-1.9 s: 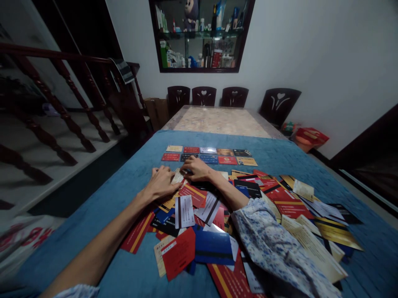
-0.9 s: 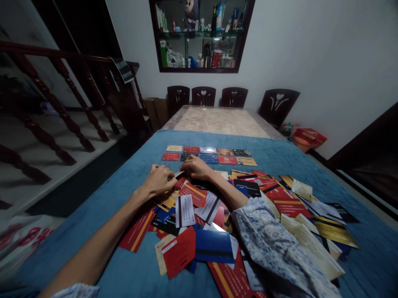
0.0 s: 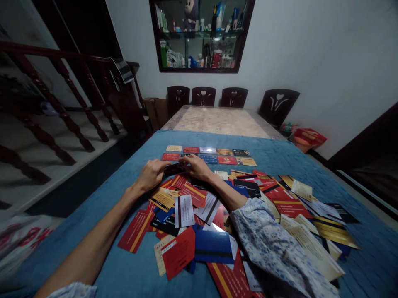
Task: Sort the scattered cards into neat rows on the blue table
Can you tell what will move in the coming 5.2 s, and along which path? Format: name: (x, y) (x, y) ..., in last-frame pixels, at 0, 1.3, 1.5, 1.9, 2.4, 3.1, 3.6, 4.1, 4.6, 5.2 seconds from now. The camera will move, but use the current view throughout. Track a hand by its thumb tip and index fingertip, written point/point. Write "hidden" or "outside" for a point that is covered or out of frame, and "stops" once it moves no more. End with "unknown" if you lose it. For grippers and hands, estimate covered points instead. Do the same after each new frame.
black card with gold print: (173, 169) (176, 166) (177, 166) (179, 165) (188, 167) (202, 164) (216, 160) (229, 156) (238, 153) (242, 148)
left hand: (162, 170)/(171, 166) (169, 174)/(173, 162) (168, 174)/(172, 162) (172, 174)/(174, 163) (180, 173)/(183, 164) (195, 171)/(197, 162) (208, 166)/(210, 159) (221, 161)/(223, 155) (232, 157)/(232, 153) (235, 152)/(234, 149)
right hand: (183, 167)/(178, 161) (184, 172)/(178, 158) (184, 172)/(178, 157) (187, 172)/(181, 158) (196, 172)/(190, 159) (210, 170)/(205, 158) (223, 167)/(218, 156) (237, 162)/(231, 152) (246, 159)/(241, 151) (248, 153)/(245, 148)

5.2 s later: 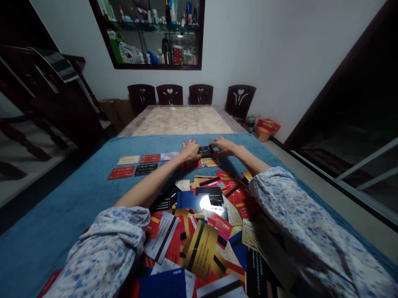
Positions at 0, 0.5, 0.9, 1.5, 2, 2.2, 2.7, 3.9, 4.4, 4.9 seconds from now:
black card with white text: (210, 195) (210, 195) (210, 195) (210, 195) (210, 195) (210, 195) (210, 195) (211, 187) (210, 186) (208, 184)
left hand: (199, 156)/(199, 152) (200, 156)/(201, 154) (198, 157)/(200, 155) (197, 156)/(202, 155) (195, 156)/(201, 156) (197, 159)/(201, 159) (197, 171)/(204, 170) (205, 180)/(209, 179) (206, 181)/(209, 181) (202, 180)/(205, 181)
right hand: (213, 155)/(210, 149) (214, 156)/(211, 151) (215, 156)/(210, 152) (215, 156)/(210, 152) (215, 154)/(211, 149) (218, 154)/(212, 152) (217, 163)/(212, 164) (215, 178)/(210, 175) (215, 177)/(211, 174) (211, 188)/(205, 178)

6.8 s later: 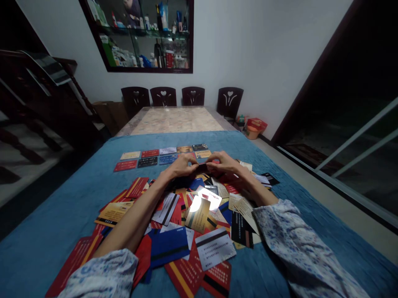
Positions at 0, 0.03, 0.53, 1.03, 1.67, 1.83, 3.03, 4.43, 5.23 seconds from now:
left hand: (196, 166)/(198, 170) (196, 165)/(198, 169) (193, 164)/(198, 166) (193, 163)/(198, 166) (193, 164)/(199, 164) (194, 163)/(199, 163) (192, 166)/(194, 166) (191, 166)/(198, 158) (192, 167)/(197, 156)

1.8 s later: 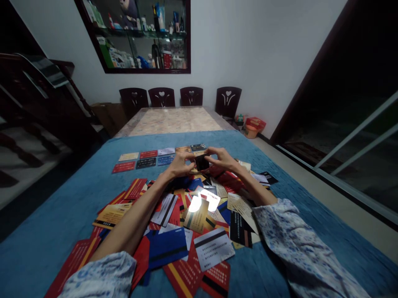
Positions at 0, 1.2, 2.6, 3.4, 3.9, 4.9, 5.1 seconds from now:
black card with white text: (202, 162) (201, 165) (201, 161) (200, 161) (198, 163) (185, 167) (179, 166)
left hand: (192, 164)/(197, 164) (191, 166)/(193, 167) (190, 166)/(197, 158) (190, 167)/(195, 157) (190, 169)/(194, 158) (178, 174)/(181, 164) (171, 174)/(174, 164)
right hand: (205, 158)/(203, 158) (209, 162)/(204, 163) (210, 164)/(204, 158) (209, 166)/(203, 155) (205, 168)/(202, 157) (193, 172)/(190, 161) (187, 173)/(184, 162)

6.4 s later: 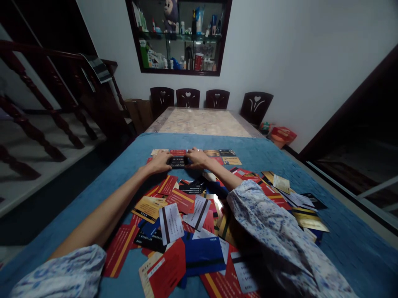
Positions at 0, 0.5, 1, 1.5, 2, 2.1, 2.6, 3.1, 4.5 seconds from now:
left hand: (170, 168)/(174, 160) (168, 167)/(172, 160) (168, 167)/(173, 160) (166, 166)/(172, 159) (163, 172)/(167, 167) (162, 175)/(167, 170) (164, 183)/(167, 184) (163, 183)/(165, 188) (158, 176)/(163, 176)
right hand: (186, 167)/(185, 160) (183, 165)/(183, 160) (183, 165)/(182, 161) (183, 165)/(183, 160) (182, 170)/(174, 166) (182, 172)/(173, 169) (181, 182)/(166, 180) (176, 180)/(167, 181) (179, 177)/(177, 177)

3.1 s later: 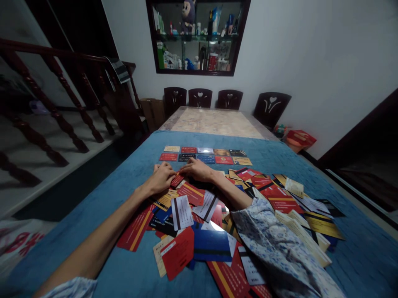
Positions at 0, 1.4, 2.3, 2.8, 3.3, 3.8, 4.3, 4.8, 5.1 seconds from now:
red card with white text: (177, 180) (179, 170) (182, 164) (177, 166) stops
left hand: (175, 176)/(177, 181) (171, 169)/(174, 170) (171, 170)/(176, 169) (174, 166)/(176, 166) (167, 171)/(170, 169) (168, 171)/(171, 168) (168, 173)/(172, 165) (169, 172)/(173, 164) (172, 172)/(175, 162)
right hand: (187, 175)/(178, 175) (189, 172)/(188, 172) (185, 159)/(182, 158) (181, 164)/(177, 161) (186, 168)/(182, 166) (188, 168)/(182, 162) (189, 171)/(182, 162) stops

